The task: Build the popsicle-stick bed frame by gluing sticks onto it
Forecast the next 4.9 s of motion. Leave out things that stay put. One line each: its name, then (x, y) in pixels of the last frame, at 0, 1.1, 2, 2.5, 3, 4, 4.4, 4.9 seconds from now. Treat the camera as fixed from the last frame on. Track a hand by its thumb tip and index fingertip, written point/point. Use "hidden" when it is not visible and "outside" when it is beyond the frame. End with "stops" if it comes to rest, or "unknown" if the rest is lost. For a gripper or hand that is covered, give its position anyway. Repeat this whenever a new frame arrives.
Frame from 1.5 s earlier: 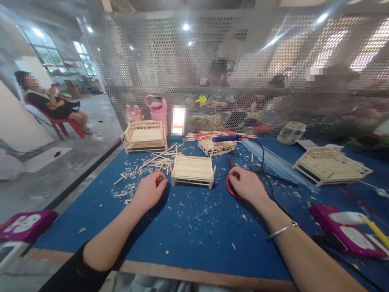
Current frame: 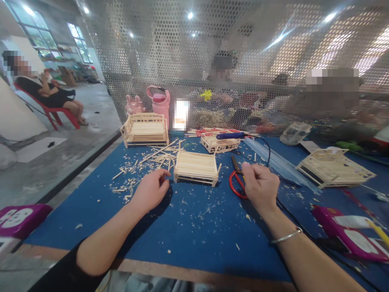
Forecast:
popsicle-stick bed frame with corner posts: (197, 167) (197, 167) (197, 167) (197, 167) (195, 167) (190, 174) stops
long thin wooden stick: hidden (151, 150) (212, 192) (235, 206) (257, 219) (233, 190) (227, 178) (230, 184)
left hand: (166, 180)/(170, 178) (145, 158)/(144, 156) (197, 222)/(186, 225) (140, 184)/(147, 170) (175, 182)/(173, 181) (182, 198)/(179, 201) (191, 199)/(196, 199) (186, 197)/(189, 194)
right hand: (244, 164)/(252, 182) (239, 166)/(239, 161) (195, 201)/(194, 216) unknown

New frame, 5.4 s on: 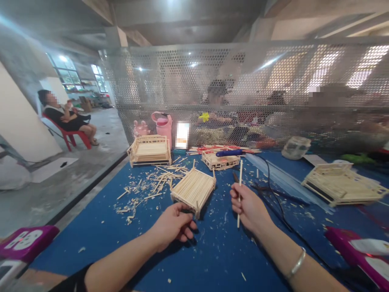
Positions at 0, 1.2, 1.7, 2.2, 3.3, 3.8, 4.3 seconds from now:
popsicle-stick bed frame with corner posts: (194, 189) (195, 188) (195, 188) (194, 186) (199, 181) (200, 188) (203, 189)
long thin wooden stick: (239, 194) (221, 162) (239, 167) (228, 179) (241, 184) (239, 197) (234, 195)
left hand: (200, 217)/(196, 213) (196, 197)/(195, 213) (197, 198)/(194, 214) (178, 194)/(171, 199) (178, 179)/(176, 185) (182, 176)/(185, 174) (191, 207)/(184, 197)
right hand: (229, 181)/(232, 187) (212, 169)/(216, 174) (229, 160)/(227, 162) (215, 174)/(214, 175) (227, 189)/(223, 181) (230, 206)/(224, 192) (230, 198)/(231, 184)

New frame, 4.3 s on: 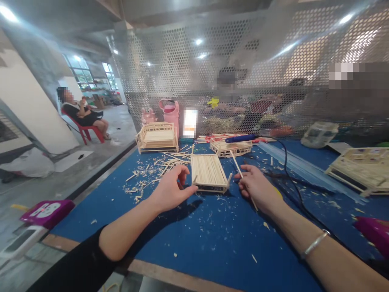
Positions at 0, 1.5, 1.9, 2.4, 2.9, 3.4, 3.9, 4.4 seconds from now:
long thin wooden stick: (244, 180) (223, 200) (223, 200) (223, 200) (223, 200) hidden hidden hidden
left hand: (196, 187)/(189, 178) (197, 191)/(194, 184) (195, 195)/(194, 186) (187, 186)/(190, 180) (179, 165)/(191, 161) (179, 177)/(200, 166) (182, 176)/(199, 172) (181, 175)/(198, 172)
right hand: (239, 181)/(240, 168) (196, 175)/(194, 181) (195, 175)/(193, 180) (214, 151)/(206, 141) (198, 221)/(202, 228) (207, 202)/(201, 188) (209, 202)/(204, 185) (210, 203)/(205, 185)

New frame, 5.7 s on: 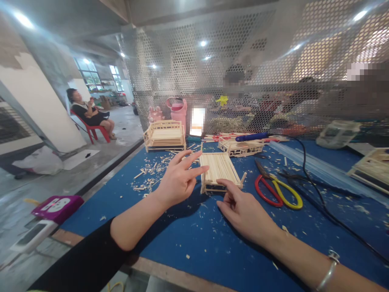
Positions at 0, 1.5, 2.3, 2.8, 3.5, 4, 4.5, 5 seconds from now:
left hand: (191, 173)/(208, 169) (210, 188)/(203, 190) (209, 186)/(207, 187) (206, 184)/(205, 188) (202, 192)/(202, 175) (207, 185)/(202, 164) (200, 185)/(194, 187) (194, 185)/(200, 177)
right hand: (221, 201)/(213, 184) (205, 173)/(207, 180) (208, 175)/(209, 182) (208, 174)/(209, 181) (208, 175)/(210, 182) (208, 174)/(209, 182) (206, 174)/(208, 182) (232, 155)/(233, 151)

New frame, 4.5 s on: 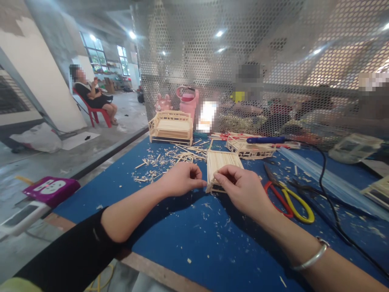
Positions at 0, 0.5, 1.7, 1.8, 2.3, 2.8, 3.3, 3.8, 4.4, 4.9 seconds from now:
left hand: (206, 184)/(199, 185) (200, 183)/(206, 175) (225, 187)/(222, 192) (225, 187)/(223, 192) (222, 190)/(223, 190) (215, 188)/(220, 186) (215, 189)/(210, 190) (222, 187)/(223, 189) stops
right hand: (216, 174)/(216, 182) (257, 157)/(257, 152) (227, 179)/(230, 194) (228, 179)/(230, 194) (225, 179)/(227, 194) (234, 184)/(230, 173) (235, 187)/(229, 187) (231, 186)/(224, 192) (227, 179)/(222, 185) (227, 179)/(224, 190)

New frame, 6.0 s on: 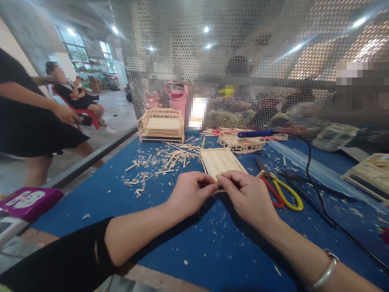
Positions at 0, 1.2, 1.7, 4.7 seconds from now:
popsicle-stick bed frame with corner posts: (224, 167) (222, 168) (221, 168) (216, 168)
long thin wooden stick: hidden (246, 189) (256, 167) hidden
left hand: (216, 184)/(217, 188) (195, 160)/(192, 154) (207, 159)/(196, 152) (184, 168)/(187, 154)
right hand: (219, 176)/(218, 187) (246, 199)/(257, 204) (271, 181)/(269, 194) unknown

